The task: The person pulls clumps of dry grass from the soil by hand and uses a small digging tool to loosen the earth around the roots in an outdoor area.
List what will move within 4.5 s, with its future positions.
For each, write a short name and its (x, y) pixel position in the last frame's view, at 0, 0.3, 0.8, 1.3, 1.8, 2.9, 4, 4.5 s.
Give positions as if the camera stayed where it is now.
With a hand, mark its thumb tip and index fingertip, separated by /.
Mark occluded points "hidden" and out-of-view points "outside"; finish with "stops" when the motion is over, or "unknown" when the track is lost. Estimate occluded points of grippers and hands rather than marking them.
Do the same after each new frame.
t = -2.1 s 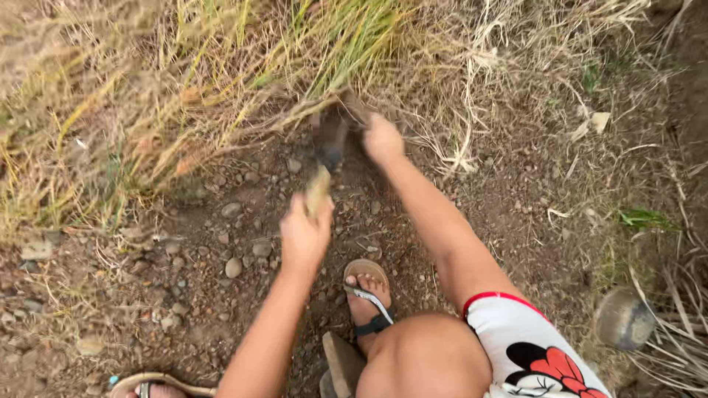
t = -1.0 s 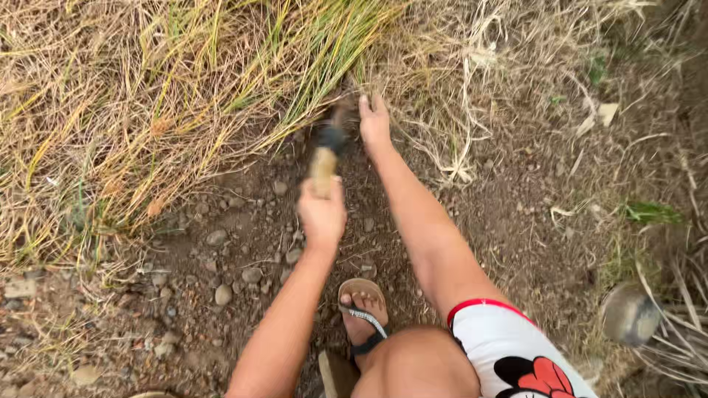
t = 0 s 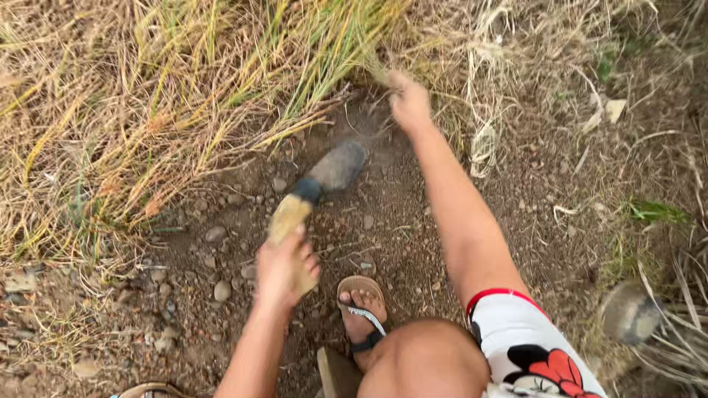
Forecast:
digging knife with wooden handle: (304, 196) (324, 142) (277, 192) (198, 198) (182, 187) outside (93, 328) (94, 390)
clump of dry grass with roots: (378, 69) (370, 76) (368, 99) (317, 89) (169, 17) (97, 118) (147, 244) (165, 270)
left hand: (300, 233)/(302, 221) (325, 161)/(321, 169) (278, 219)/(258, 206) (215, 232)/(188, 216) (196, 211)/(181, 203) outside (122, 365)/(129, 357) outside
right hand: (397, 94)/(384, 72) (365, 101)/(372, 103) (368, 130)/(376, 118) (303, 82)/(307, 58) (180, 68)/(192, 57) (61, 113)/(79, 103) (167, 285)/(161, 277) (189, 288)/(183, 279)

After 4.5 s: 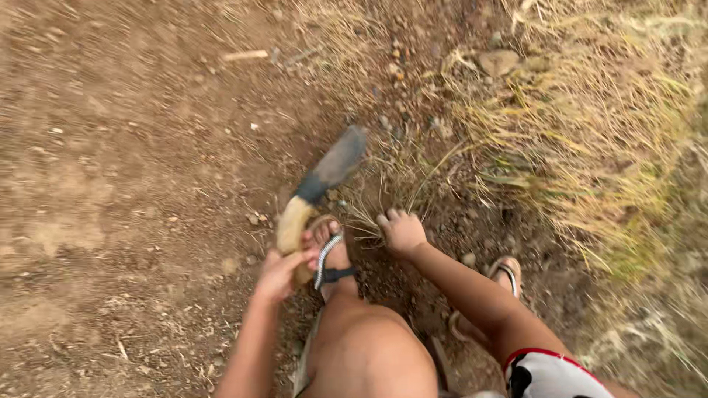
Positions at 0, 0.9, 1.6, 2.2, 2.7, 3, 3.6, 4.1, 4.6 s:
digging knife with wooden handle: (310, 192) (304, 230) (325, 210) (333, 201) (349, 196) (324, 219) (325, 231) (318, 226) (310, 216)
clump of dry grass with roots: (393, 205) (415, 139) (431, 160) (421, 157) (405, 156) (437, 171) (439, 156) (442, 157) (366, 145)
left hand: (313, 250)/(311, 236) (284, 255)/(293, 259) (302, 237)/(313, 239) (317, 228)/(320, 241) (337, 221)/(342, 229) (305, 247)/(308, 258) (304, 254)/(313, 267) (302, 254)/(312, 266) (302, 249)/(301, 259)
right hand: (385, 229)/(384, 217) (408, 161)/(404, 150) (434, 179)/(430, 168) (421, 171)/(419, 161) (402, 175)/(392, 155) (453, 191)/(447, 175) (435, 174)/(443, 156) (438, 179)/(434, 165) (382, 177)/(373, 158)

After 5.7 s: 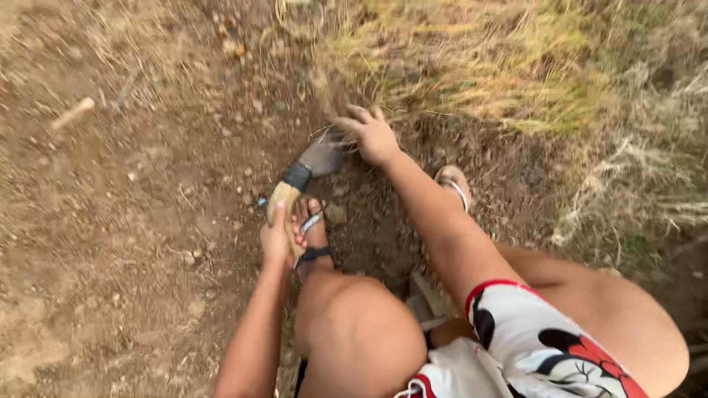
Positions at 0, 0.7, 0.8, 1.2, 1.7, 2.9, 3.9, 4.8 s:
digging knife with wooden handle: (297, 179) (307, 198) (288, 218) (320, 170) (315, 160) (324, 181) (304, 186) (308, 189)
clump of dry grass with roots: (337, 111) (362, 121) (392, 111) (413, 103) (360, 103) (407, 125) (441, 136) (420, 126)
left hand: (279, 206)/(292, 222) (291, 232)/(285, 234) (273, 249)/(277, 257) (300, 205)/(308, 220) (302, 194)/(306, 212) (315, 205)/(302, 201) (280, 214)/(284, 225) (291, 223)/(289, 229)
right hand: (366, 133)/(345, 123) (383, 138)/(374, 125) (399, 128)/(389, 108) (410, 128)/(412, 108) (374, 131)/(361, 103) (411, 135)/(412, 131) (436, 144)/(444, 137) (416, 135)/(425, 126)

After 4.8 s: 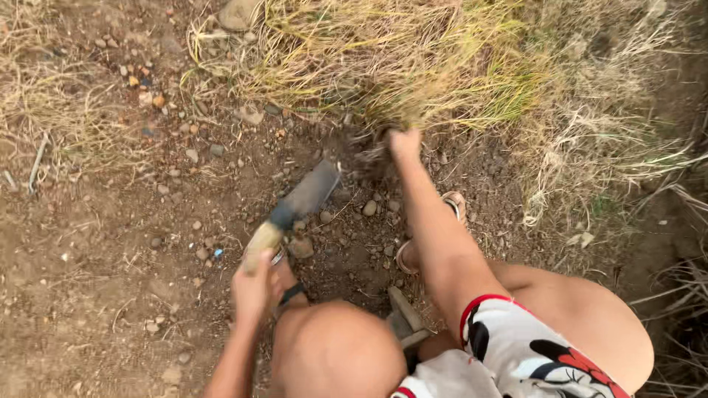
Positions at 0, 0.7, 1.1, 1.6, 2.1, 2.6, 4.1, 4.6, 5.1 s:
digging knife with wooden handle: (282, 218) (263, 254) (297, 189) (334, 166) (303, 108) (295, 85) (285, 97) (297, 95) (295, 106)
clump of dry grass with roots: (393, 124) (387, 119) (354, 106) (381, 117) (404, 34) (302, 162) (359, 77) (305, 158) (307, 159)
left hand: (270, 255)/(271, 261) (248, 281)/(254, 284) (294, 207)/(296, 222) (319, 187)/(306, 173) (311, 135)/(302, 122) (300, 99)/(270, 97) (300, 106)/(273, 114) (309, 110)/(276, 115) (301, 125)/(268, 124)
right hand: (390, 134)/(398, 123) (370, 122)/(390, 118) (364, 106)/(361, 122) (391, 100)/(382, 115) (389, 5)/(391, 11) (331, 164)/(317, 159) (357, 75)/(354, 80) (321, 154)/(307, 137) (334, 159)/(334, 153)

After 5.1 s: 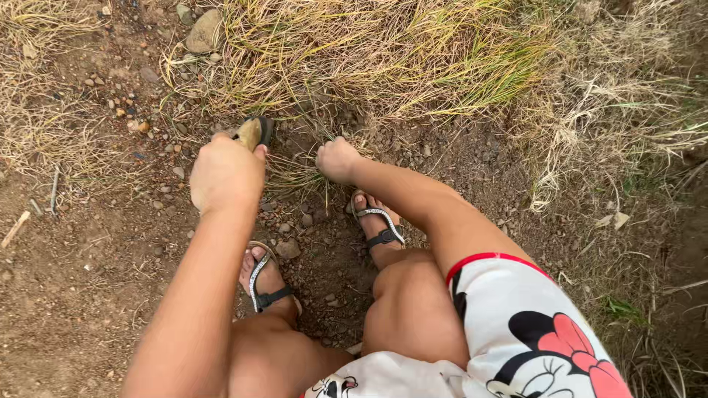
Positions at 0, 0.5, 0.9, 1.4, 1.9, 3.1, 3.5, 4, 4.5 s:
digging knife with wooden handle: (254, 132) (258, 121) (255, 123) (249, 137) (258, 203) (319, 184) (338, 168) (321, 188) (320, 163)
clump of dry grass with roots: (304, 171) (362, 141) (337, 138) (286, 164) (389, 123) (429, 117) (369, 114) (455, 109) (335, 112)
left hand: (262, 150)/(231, 153) (269, 139)/(235, 141) (261, 140)/(230, 140) (258, 158)/(226, 164) (240, 237)/(237, 243) (299, 213)/(307, 227) (325, 190)/(333, 207) (314, 215)/(317, 224) (309, 186)/(319, 200)
right hand: (330, 168)/(331, 162) (398, 144)/(392, 145) (356, 141)/(363, 143) (307, 161)/(303, 153) (411, 144)/(409, 137) (429, 128)/(425, 117) (389, 133)/(391, 126) (450, 97)/(455, 97) (358, 117)/(353, 94)

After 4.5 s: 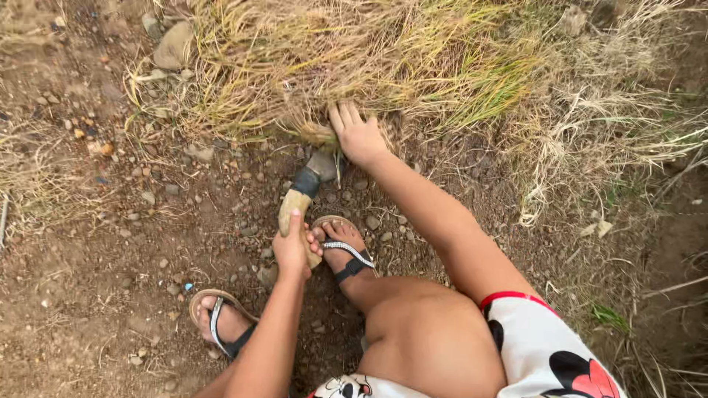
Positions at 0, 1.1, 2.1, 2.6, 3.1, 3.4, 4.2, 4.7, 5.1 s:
digging knife with wooden handle: (305, 185) (296, 170) (295, 174) (315, 171) (330, 141) (318, 190) (387, 168) (350, 163) (344, 195)
clump of dry grass with roots: (321, 128) (368, 112) (315, 107) (424, 134) (442, 116) (430, 98) (438, 88) (490, 137) (443, 129)
left hand: (294, 210)/(305, 224) (291, 201)/(300, 215) (291, 203)/(291, 213) (313, 214)/(300, 213) (326, 178)/(327, 190) (314, 223)/(316, 232) (368, 211)/(351, 199) (329, 199)/(337, 213) (327, 220)/(339, 229)
right hand: (346, 133)/(339, 109) (375, 130)/(376, 118) (337, 124)/(336, 117) (436, 131)/(440, 126) (445, 129)/(461, 113) (430, 124)/(425, 105) (428, 118)/(431, 120) (477, 140)/(486, 131) (428, 141)/(439, 114)

